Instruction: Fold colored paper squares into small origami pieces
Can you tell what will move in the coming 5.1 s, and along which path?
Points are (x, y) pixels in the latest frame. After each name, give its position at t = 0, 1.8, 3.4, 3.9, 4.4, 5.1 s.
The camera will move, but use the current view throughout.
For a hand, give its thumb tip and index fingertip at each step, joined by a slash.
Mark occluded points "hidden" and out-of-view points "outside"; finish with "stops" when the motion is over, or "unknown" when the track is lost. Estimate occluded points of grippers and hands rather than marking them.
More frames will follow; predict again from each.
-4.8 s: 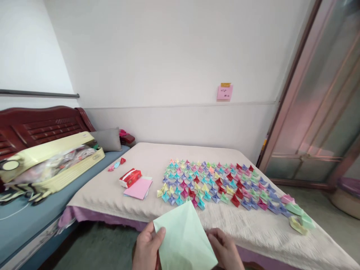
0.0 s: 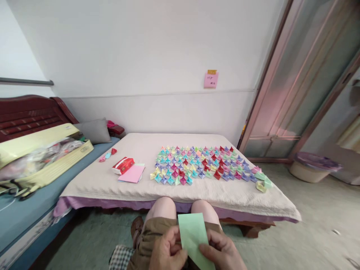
light green origami paper: (194, 238) (193, 238) (192, 242) (192, 249) (192, 250) (198, 244)
left hand: (192, 249)/(192, 232) (188, 245)/(181, 229) (192, 254)/(191, 267) unknown
right hand: (199, 244)/(200, 249) (201, 248)/(204, 256) (202, 256)/(202, 262) (202, 259)/(201, 264) unknown

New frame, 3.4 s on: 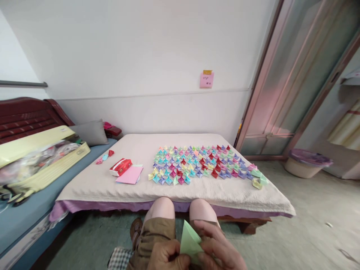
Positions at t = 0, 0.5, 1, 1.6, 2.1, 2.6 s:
light green origami paper: (190, 241) (189, 248) (189, 248) (196, 242) (195, 246) (190, 248)

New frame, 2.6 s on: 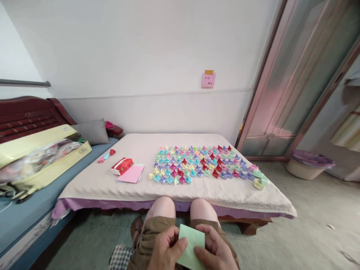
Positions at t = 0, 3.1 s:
light green origami paper: (191, 246) (190, 238)
left hand: (188, 238)/(187, 244) (187, 251)/(186, 231)
right hand: (194, 246)/(196, 230) (206, 243)/(205, 226)

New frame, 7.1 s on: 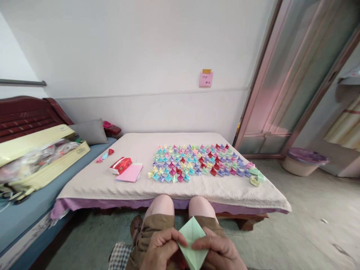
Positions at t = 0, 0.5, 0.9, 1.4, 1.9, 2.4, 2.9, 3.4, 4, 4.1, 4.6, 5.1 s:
light green origami paper: (193, 242) (193, 244) (192, 244) (192, 242) (194, 247) (193, 250) (195, 249) (194, 253) stops
left hand: (181, 240)/(186, 247) (183, 243)/(187, 247) (189, 248)/(184, 240) (184, 239)/(178, 218) (189, 245)/(186, 226) (188, 242)/(182, 250) (183, 236)/(184, 243) (178, 247)/(185, 247) (179, 244)/(178, 246) (180, 240)/(179, 242) (187, 239)/(184, 251) (182, 231)/(178, 253)
right hand: (196, 251)/(193, 249) (200, 253)/(192, 248) (198, 255)/(189, 250) (209, 240)/(199, 228) (193, 247)/(187, 248) (191, 252)/(186, 257) (193, 251)/(189, 258) (191, 258)/(188, 263) (191, 256)/(186, 263) (192, 254)/(187, 261) (191, 254)/(188, 259) (192, 254)/(187, 255)

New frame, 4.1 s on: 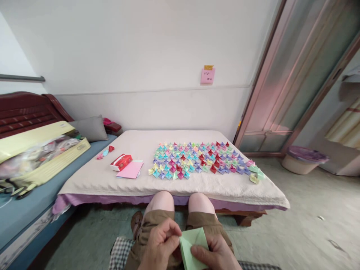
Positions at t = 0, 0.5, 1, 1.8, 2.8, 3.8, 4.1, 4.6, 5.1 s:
light green origami paper: (194, 248) (193, 247) (194, 247) (188, 240) (194, 243) (190, 241) (191, 237) (191, 231) (192, 238)
left hand: (180, 234)/(179, 237) (187, 234)/(184, 245) (182, 226)/(178, 247) (186, 233)/(184, 239) (187, 230)/(188, 245) (187, 237)/(184, 222) (189, 245)/(190, 233) (184, 234)/(187, 235) (188, 236)/(188, 238)
right hand: (192, 248)/(187, 254) (191, 248)/(188, 253) (192, 248)/(187, 249) (196, 252)/(190, 250) (193, 239)/(190, 244) (197, 243)/(196, 243) (197, 245)/(197, 235) (198, 235)/(197, 236) (199, 235)/(199, 240)

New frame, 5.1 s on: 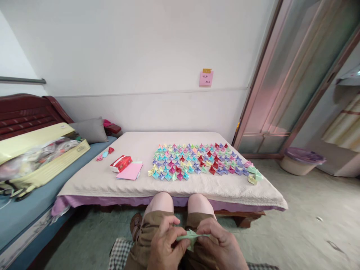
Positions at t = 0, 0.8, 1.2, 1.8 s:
light green origami paper: (191, 237) (190, 245) (189, 249) (188, 251)
left hand: (186, 235)/(187, 237) (190, 240)/(190, 247) (189, 241)/(189, 250) (188, 244)/(187, 250)
right hand: (197, 235)/(197, 239) (195, 239)/(193, 243) (191, 242)/(192, 250) (191, 243)/(193, 253)

